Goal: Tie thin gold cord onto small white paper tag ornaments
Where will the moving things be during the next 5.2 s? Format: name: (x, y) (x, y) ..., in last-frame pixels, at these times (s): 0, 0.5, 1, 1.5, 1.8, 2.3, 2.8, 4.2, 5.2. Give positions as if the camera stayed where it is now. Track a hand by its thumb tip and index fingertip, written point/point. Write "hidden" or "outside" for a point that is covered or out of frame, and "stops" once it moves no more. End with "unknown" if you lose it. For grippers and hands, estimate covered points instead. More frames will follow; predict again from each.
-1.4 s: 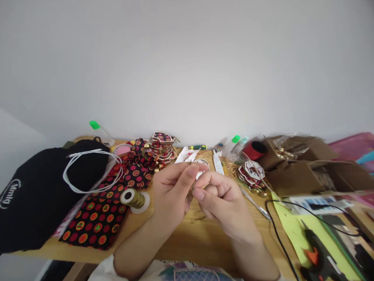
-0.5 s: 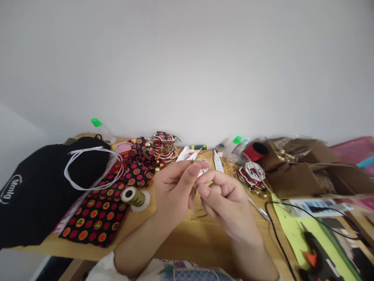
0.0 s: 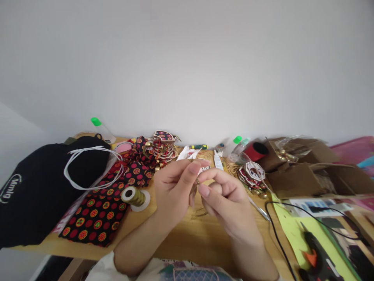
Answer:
thin gold cord: (198, 183) (199, 181) (199, 180) (198, 179) (199, 178) (197, 176) (194, 174) (194, 174) (195, 184)
left hand: (196, 163)/(207, 165) (198, 161)/(206, 159) (198, 158)/(205, 161) (197, 156)/(204, 160) (197, 155)/(204, 158) (194, 153)/(204, 157) (193, 150)/(203, 157) (199, 154)/(206, 161) (208, 162)/(212, 174)
right hand: (199, 184)/(196, 184) (205, 181)/(201, 176) (207, 181)/(200, 173) (205, 181)/(199, 171) (205, 179)/(198, 170) (203, 182)/(197, 167) (199, 184)/(195, 171) (195, 185)/(195, 185) (196, 196)/(198, 190)

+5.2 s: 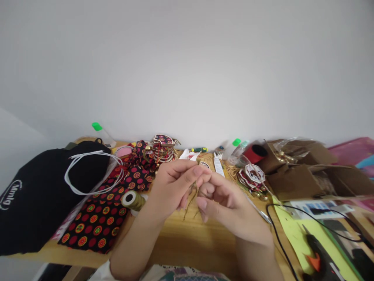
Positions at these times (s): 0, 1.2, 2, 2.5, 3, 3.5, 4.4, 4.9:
thin gold cord: (195, 187) (201, 188) (214, 175) (209, 185) (205, 180) (206, 175) (203, 174) (198, 178)
left hand: (206, 165)/(211, 177) (210, 171)/(217, 184) (221, 182)/(219, 199) (214, 177)/(210, 197) (204, 170)/(200, 189) (205, 166)/(200, 184) (207, 166)/(209, 177) (205, 163)/(204, 180)
right hand: (196, 199)/(197, 193) (198, 191)/(203, 205) (210, 189)/(209, 197) (210, 185)/(208, 193) (206, 179)/(204, 185) (207, 179)/(204, 183) (204, 178)/(207, 181) (200, 183)/(204, 185)

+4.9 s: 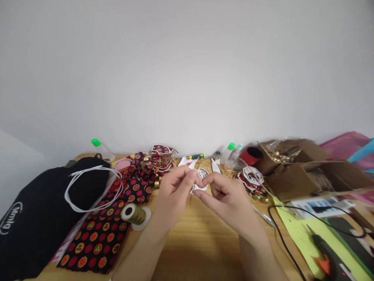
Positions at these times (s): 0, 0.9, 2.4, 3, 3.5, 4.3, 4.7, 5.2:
thin gold cord: (194, 186) (206, 182) (218, 182) (217, 183) (210, 176) (210, 176) (213, 177) (218, 181)
left hand: (198, 170)/(199, 187) (201, 175)/(199, 191) (213, 187)/(216, 191) (215, 187)/(216, 196) (210, 180)/(214, 187) (208, 177)/(214, 189) (210, 176)/(215, 186) (210, 176)/(209, 191)
right hand: (197, 190)/(200, 192) (208, 185)/(205, 197) (222, 171)/(209, 177) (220, 171)/(208, 180) (210, 180)/(208, 178) (213, 176)/(214, 183) (217, 173)/(218, 181) (221, 172)/(224, 183)

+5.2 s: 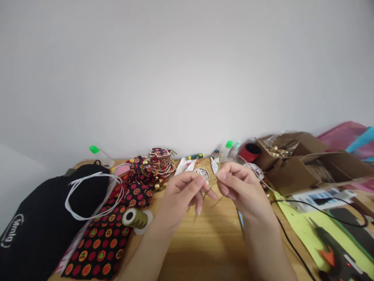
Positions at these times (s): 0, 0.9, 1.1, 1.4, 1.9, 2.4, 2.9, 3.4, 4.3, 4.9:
thin gold cord: (214, 180) (215, 181) (216, 185) (203, 184) (194, 190) (188, 190) (187, 190) (199, 176) (192, 176) (189, 175)
left hand: (206, 176)/(206, 190) (215, 191)/(220, 204) (215, 195)/(215, 204) (197, 176)/(204, 179) (196, 176)/(203, 199) (191, 173)/(199, 180) (189, 174)/(197, 180) (203, 179)/(212, 181) (195, 172)/(199, 178) (194, 171)/(199, 174)
right hand: (217, 171)/(221, 182) (216, 167)/(221, 177) (220, 165)/(223, 175) (202, 179)/(207, 190) (191, 189)/(197, 200) (189, 190)/(195, 200) (190, 192)/(193, 198) (199, 182)/(199, 189) (209, 170)/(202, 166) (198, 204)/(205, 218)

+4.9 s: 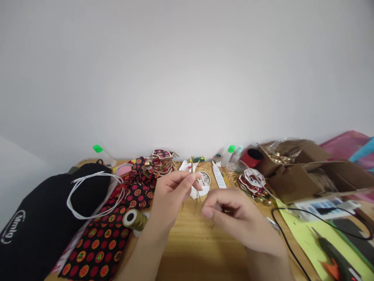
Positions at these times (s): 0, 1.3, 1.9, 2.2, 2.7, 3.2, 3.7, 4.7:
thin gold cord: (193, 178) (202, 177) (211, 183) (212, 184) (212, 184) (210, 183) (204, 179) (214, 180)
left hand: (198, 174)/(202, 177) (203, 182)/(204, 200) (209, 188)/(211, 201) (208, 189)/(212, 200) (207, 189)/(213, 198) (206, 186)/(208, 200) (202, 182)/(207, 194) (210, 180)/(207, 195)
right hand: (201, 208)/(208, 222) (203, 176)/(201, 182) (213, 174)/(210, 182) (214, 174)/(211, 182) (214, 174)/(210, 181) (213, 174)/(210, 182) (206, 181)/(202, 181) (215, 175)/(214, 181)

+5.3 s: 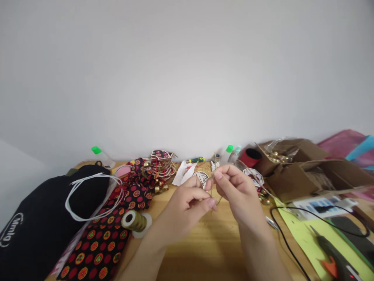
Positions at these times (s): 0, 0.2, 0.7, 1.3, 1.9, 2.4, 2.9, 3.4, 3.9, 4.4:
thin gold cord: (213, 184) (214, 192) (200, 196) (190, 200) (189, 199) (189, 197) (191, 193) (200, 180) (201, 178) (195, 177)
left hand: (216, 199)/(218, 214) (211, 208)/(204, 222) (200, 184)/(206, 182) (194, 181)/(205, 192) (191, 181)/(202, 190) (189, 180)/(201, 190) (184, 175)/(202, 179) (205, 188)/(209, 182) (200, 183)/(207, 181) (196, 176)/(198, 182)
right hand: (214, 171)/(214, 180) (215, 170)/(217, 180) (196, 189)/(196, 199) (188, 197)/(189, 205) (190, 197)/(192, 203) (190, 198)/(195, 204) (194, 196)/(197, 202) (203, 188)/(202, 194) (201, 185)/(199, 192) (200, 182)/(194, 186)

